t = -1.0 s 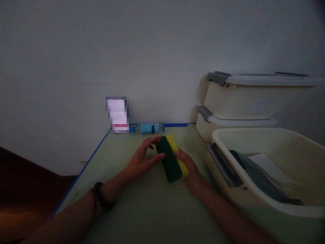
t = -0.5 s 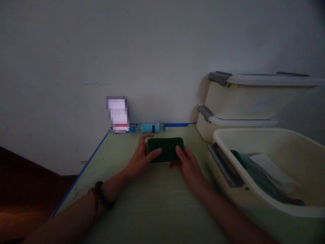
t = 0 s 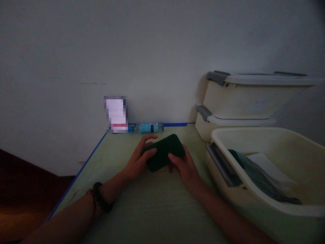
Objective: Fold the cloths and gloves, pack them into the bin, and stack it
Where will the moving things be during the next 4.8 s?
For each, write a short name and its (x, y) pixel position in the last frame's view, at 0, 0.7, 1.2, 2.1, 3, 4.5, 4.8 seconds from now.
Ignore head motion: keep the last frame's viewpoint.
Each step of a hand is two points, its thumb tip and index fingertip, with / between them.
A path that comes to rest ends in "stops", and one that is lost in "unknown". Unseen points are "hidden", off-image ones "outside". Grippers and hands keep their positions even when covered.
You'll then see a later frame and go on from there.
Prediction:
large green and yellow sponge: (165, 152) (168, 164) (169, 165) (167, 167) (167, 159) (167, 130) (205, 118)
left hand: (156, 150)/(156, 140) (161, 158)/(160, 143) (163, 160)/(161, 145) (125, 134)/(121, 127) (139, 142)/(139, 135) (160, 138)/(159, 118) (177, 133)/(185, 84)
right hand: (171, 153)/(173, 146) (175, 151)/(176, 142) (173, 157)/(173, 143) (168, 157)/(169, 147) (172, 152)/(175, 146) (173, 143)/(167, 106) (227, 101)/(210, 83)

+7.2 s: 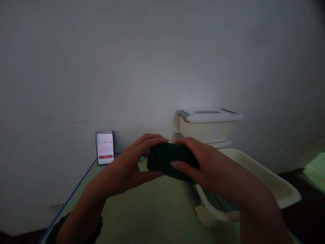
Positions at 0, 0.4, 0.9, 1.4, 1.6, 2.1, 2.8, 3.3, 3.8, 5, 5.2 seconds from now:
large green and yellow sponge: (173, 161) (199, 145) (218, 152) (180, 184) (175, 198) (167, 202) (161, 206) (162, 210) (159, 208) (157, 207) (222, 196)
open cream plastic bin: (244, 186) (244, 186) (236, 190) (168, 206) (154, 210) (152, 219) (154, 212) (158, 213) (161, 210) (162, 206) (164, 203)
left hand: (161, 171)/(168, 143) (178, 159)/(169, 143) (189, 166)/(193, 164) (136, 178)/(139, 163) (128, 178)/(130, 165) (126, 184)/(130, 168) (125, 182)/(129, 168) (126, 182)/(130, 168) (125, 182)/(131, 169) (123, 182)/(128, 169) (122, 181)/(127, 167)
right hand: (177, 164)/(174, 149) (205, 146)/(204, 136) (227, 153)/(224, 144) (183, 179)/(175, 174) (173, 190)/(171, 184) (160, 198)/(163, 194) (157, 203)/(154, 194) (153, 200)/(155, 206) (150, 201)/(158, 193) (165, 204)/(167, 195) (176, 190)/(176, 191)

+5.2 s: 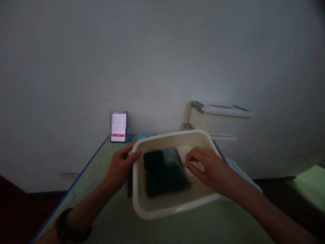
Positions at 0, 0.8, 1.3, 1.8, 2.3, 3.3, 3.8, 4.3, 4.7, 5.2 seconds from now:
open cream plastic bin: (177, 174) (224, 170) (230, 171) stops
clear bottle with blue label and cap: (143, 137) (143, 137) (143, 137) (143, 137) (144, 138) (149, 153) (152, 164) (163, 169) (165, 176) (166, 171)
left hand: (142, 151)/(144, 143) (203, 145)/(200, 142) (198, 141)/(195, 143) (155, 152)/(158, 149) (138, 144)/(138, 132) (137, 148)/(135, 145) (140, 145)/(144, 145) (170, 135)/(159, 146) (188, 168)/(176, 171) (170, 140)/(166, 147)
right hand: (187, 166)/(187, 167) (248, 157)/(244, 148) (230, 154)/(224, 149) (195, 154)/(188, 152) (160, 169)/(154, 165) (159, 170)/(164, 150) (154, 179)/(154, 163) (156, 190)/(156, 182) (155, 190)/(154, 181) (158, 176)/(158, 174)

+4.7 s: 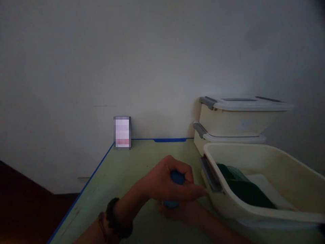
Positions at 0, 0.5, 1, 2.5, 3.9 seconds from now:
clear bottle with blue label and cap: (173, 193) (173, 185) (170, 189) (167, 185) (265, 182)
left hand: (202, 190)/(186, 193) (177, 147)/(172, 155) (167, 151)/(160, 160) (164, 152)/(150, 159) (184, 146)/(182, 152)
right hand: (162, 208)/(162, 197) (165, 192)/(165, 189) (161, 191)/(162, 184) (170, 192)/(161, 187) (233, 178)/(220, 163)

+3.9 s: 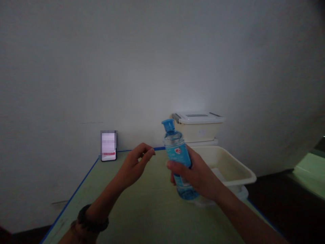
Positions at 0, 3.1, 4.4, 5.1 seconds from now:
clear bottle with blue label and cap: (179, 161) (149, 174) (151, 175) (155, 177)
left hand: (154, 151)/(154, 155) (99, 174)/(113, 169) (136, 156)/(134, 155) (136, 156)/(134, 155)
right hand: (169, 162)/(171, 158) (145, 183)/(144, 170) (145, 178)/(148, 172) (147, 178)/(152, 173)

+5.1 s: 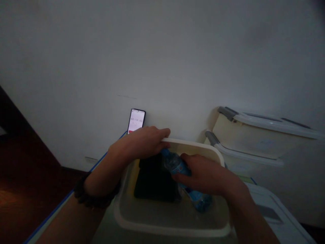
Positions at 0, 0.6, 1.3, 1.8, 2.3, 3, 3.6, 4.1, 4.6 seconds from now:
clear bottle with blue label and cap: (186, 178) (191, 181) (186, 176) (183, 174) (181, 172) (183, 171) (179, 170) stops
right hand: (177, 175)/(180, 171) (178, 170)/(184, 172) (176, 171)/(182, 172) (184, 187)/(184, 173) (183, 186)/(183, 173) (180, 182)/(183, 169) (176, 179)/(179, 167) (183, 186)/(181, 173) (175, 172)/(175, 165)

